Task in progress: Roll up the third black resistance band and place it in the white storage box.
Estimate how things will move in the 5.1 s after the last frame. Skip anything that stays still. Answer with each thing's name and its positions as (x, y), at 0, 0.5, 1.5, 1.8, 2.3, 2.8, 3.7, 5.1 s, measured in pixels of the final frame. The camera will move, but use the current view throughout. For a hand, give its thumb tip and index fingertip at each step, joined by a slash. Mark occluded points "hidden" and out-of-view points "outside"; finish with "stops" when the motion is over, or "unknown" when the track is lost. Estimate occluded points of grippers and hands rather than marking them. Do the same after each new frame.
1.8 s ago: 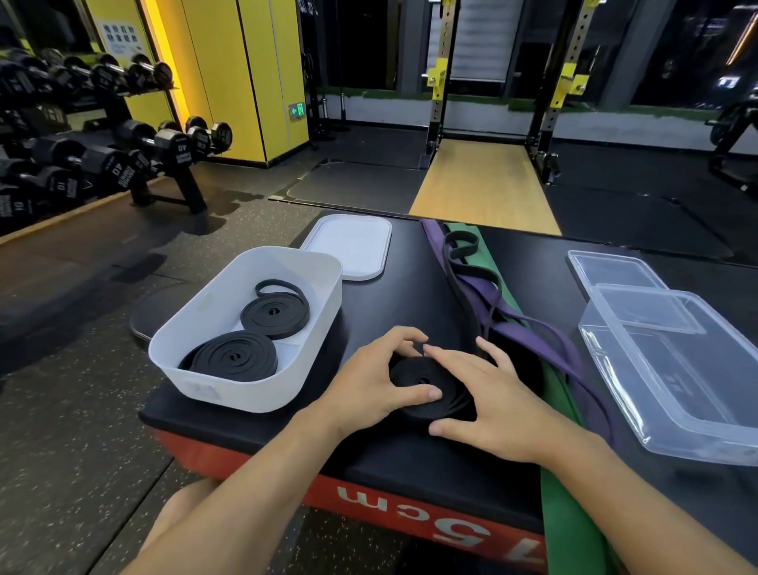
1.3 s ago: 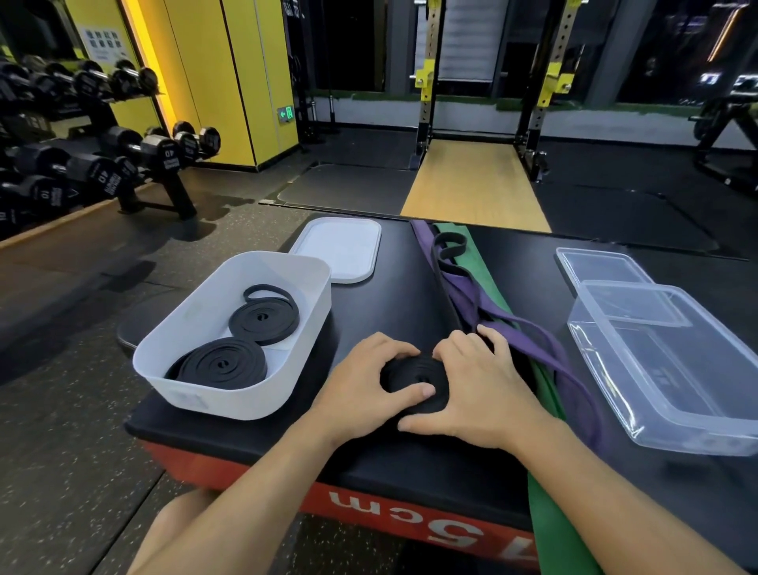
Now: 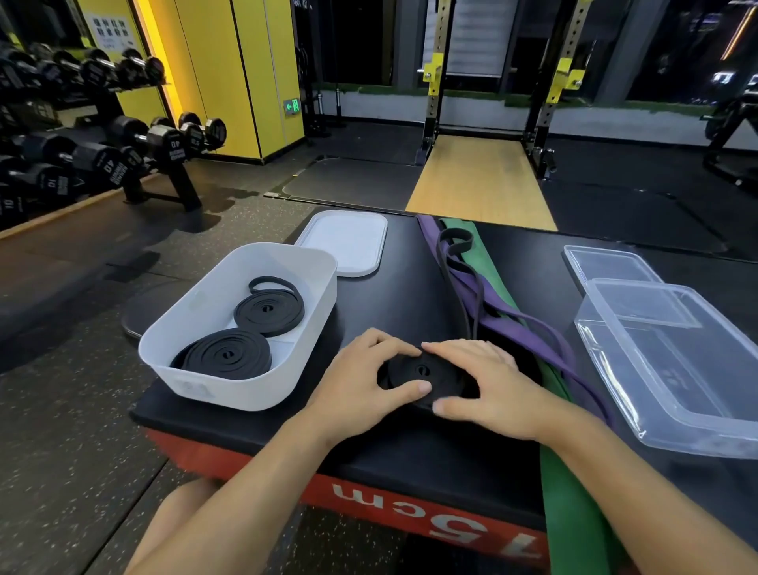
black resistance band: (425, 376) (412, 370) stops
left hand: (427, 385)/(421, 352) (412, 367)/(401, 339) (410, 367)/(400, 343) (420, 379)/(403, 343) (414, 376)/(406, 341) (414, 373)/(399, 336) stops
right hand: (436, 401)/(421, 343) (387, 408)/(419, 350) (411, 411)/(411, 342) (385, 401)/(438, 363) (429, 415)/(413, 328) (392, 419)/(413, 348) (397, 417)/(422, 340) (424, 357)/(417, 329)

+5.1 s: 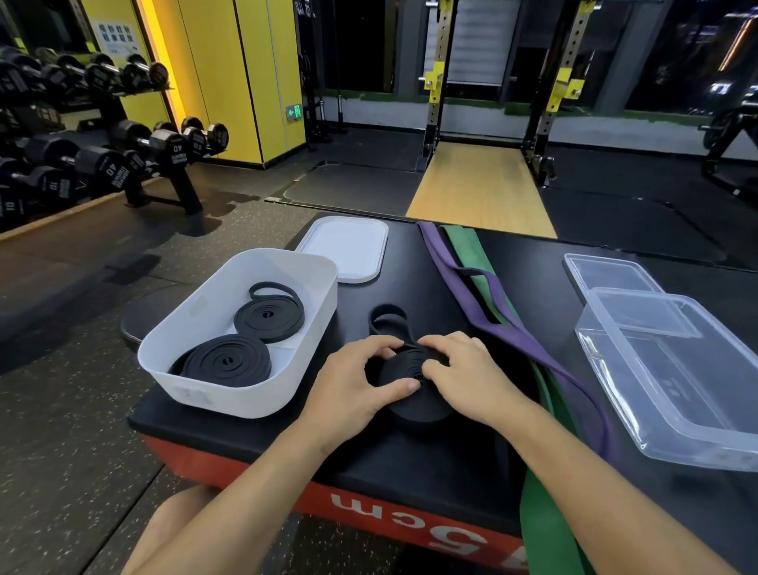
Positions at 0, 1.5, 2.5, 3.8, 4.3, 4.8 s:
black resistance band: (415, 382) (428, 368) (431, 365) (425, 377) (346, 299) (270, 296)
left hand: (416, 383)/(403, 343) (396, 356)/(387, 368) (394, 357)/(406, 336) (416, 369)/(398, 329) (330, 287)/(328, 267) (261, 270)/(268, 280)
right hand: (424, 365)/(418, 337) (405, 398)/(440, 326) (403, 388)/(451, 325) (425, 424)/(413, 336) (322, 335)/(339, 263) (225, 303)/(272, 276)

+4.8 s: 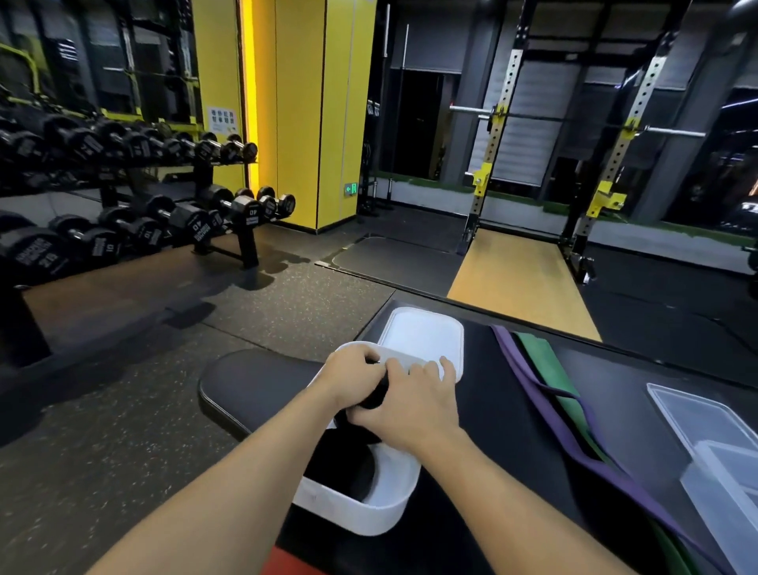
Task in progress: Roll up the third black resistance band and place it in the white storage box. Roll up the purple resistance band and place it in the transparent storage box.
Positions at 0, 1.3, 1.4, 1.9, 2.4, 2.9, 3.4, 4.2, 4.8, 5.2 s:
black resistance band: (372, 396) (382, 398) (388, 398) (378, 402) stops
purple resistance band: (592, 464) (592, 464) (592, 464) (592, 464) (590, 470) (594, 450) (568, 453) (557, 461) (542, 436) (488, 462)
green resistance band: (609, 461) (609, 461) (609, 461) (609, 461) (609, 461) (609, 461) (609, 461) (609, 461) (609, 461) outside
left hand: (373, 372)/(371, 379) (372, 389)/(363, 402) (379, 391)/(371, 403) (501, 408)/(512, 387) (599, 494)/(578, 475) (609, 458)/(615, 465) (603, 483)/(589, 471) (592, 452)/(594, 462) (539, 396)/(542, 397) (486, 401)/(502, 404)
right hand: (347, 407)/(382, 379) (382, 417)/(394, 407) (389, 412)/(398, 399) (542, 430)/(555, 419) (635, 504)/(642, 490) (643, 484)/(641, 469) (618, 482)/(611, 478) (591, 472)/(596, 492) (634, 493)/(663, 565) outside/(691, 574)

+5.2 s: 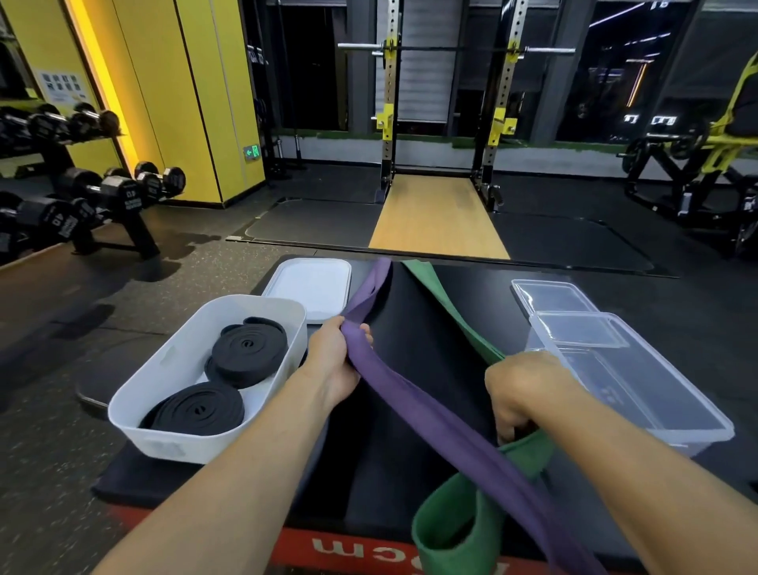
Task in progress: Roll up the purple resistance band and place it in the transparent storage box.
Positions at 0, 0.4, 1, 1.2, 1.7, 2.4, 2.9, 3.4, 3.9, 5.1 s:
purple resistance band: (381, 379) (376, 377) (358, 391) (356, 400) (392, 377) (390, 381) (381, 385) (379, 444) (387, 462) (407, 435)
green resistance band: (521, 403) (500, 379) (519, 390) (527, 391) (486, 387) stops
left hand: (349, 323)/(361, 322) (367, 311)/(377, 323) (358, 349)/(372, 340) (358, 343)/(369, 333) (374, 335)/(379, 325) (367, 364)/(362, 352) (362, 360)/(355, 353) (370, 405)/(361, 411) (382, 435)/(379, 413) (391, 416)/(369, 412)
right hand: (503, 433)/(513, 415) (427, 417)/(429, 435) (510, 511)/(514, 489) (437, 488)/(489, 480) (388, 480)/(410, 460) (414, 397)/(398, 408) (393, 397)/(383, 407) (399, 443)/(403, 423) (382, 440)/(386, 442) (390, 413)/(386, 414)

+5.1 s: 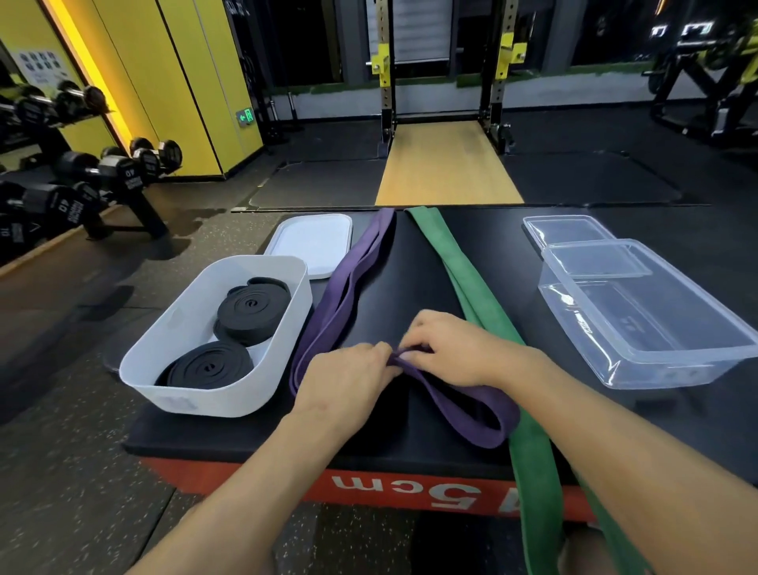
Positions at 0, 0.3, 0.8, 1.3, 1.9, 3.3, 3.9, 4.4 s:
purple resistance band: (396, 359) (384, 350) (369, 357) (371, 360) (374, 360) (413, 314) (397, 298) (384, 287)
left hand: (400, 360)/(378, 358) (375, 351)/(356, 355) (355, 357)/(337, 362) (360, 365)/(344, 364) (363, 367)/(350, 360) (400, 313)/(420, 274) (427, 323)/(418, 320) (387, 368)/(382, 362)
right hand: (399, 357)/(395, 359) (446, 368)/(442, 366) (457, 367)/(454, 358) (457, 379)/(470, 360) (448, 335)/(463, 337) (445, 326)/(459, 339) (437, 335)/(443, 338) (435, 329)/(441, 353)

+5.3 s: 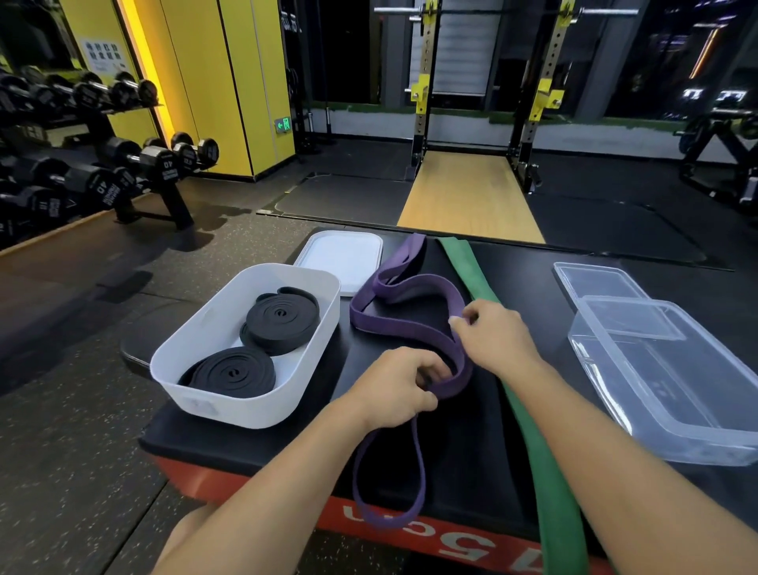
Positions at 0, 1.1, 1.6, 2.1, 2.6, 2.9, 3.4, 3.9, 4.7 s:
purple resistance band: (424, 326) (430, 323) (415, 328) (458, 317) (482, 323) stops
left hand: (426, 401)/(446, 379) (406, 376)/(425, 368) (398, 375)/(425, 364) (409, 364)/(438, 359) (400, 385)/(404, 362) (389, 379)/(413, 360) (398, 380)/(397, 350) (387, 369)/(396, 363) (390, 365)/(397, 362)
right hand: (457, 318)/(462, 326) (460, 319)/(454, 326) (435, 349)/(404, 323) (467, 326)/(462, 323) (468, 365)/(459, 354) (414, 381)/(402, 353) (418, 391)/(425, 395) (410, 381)/(425, 394) (408, 396)/(392, 381)

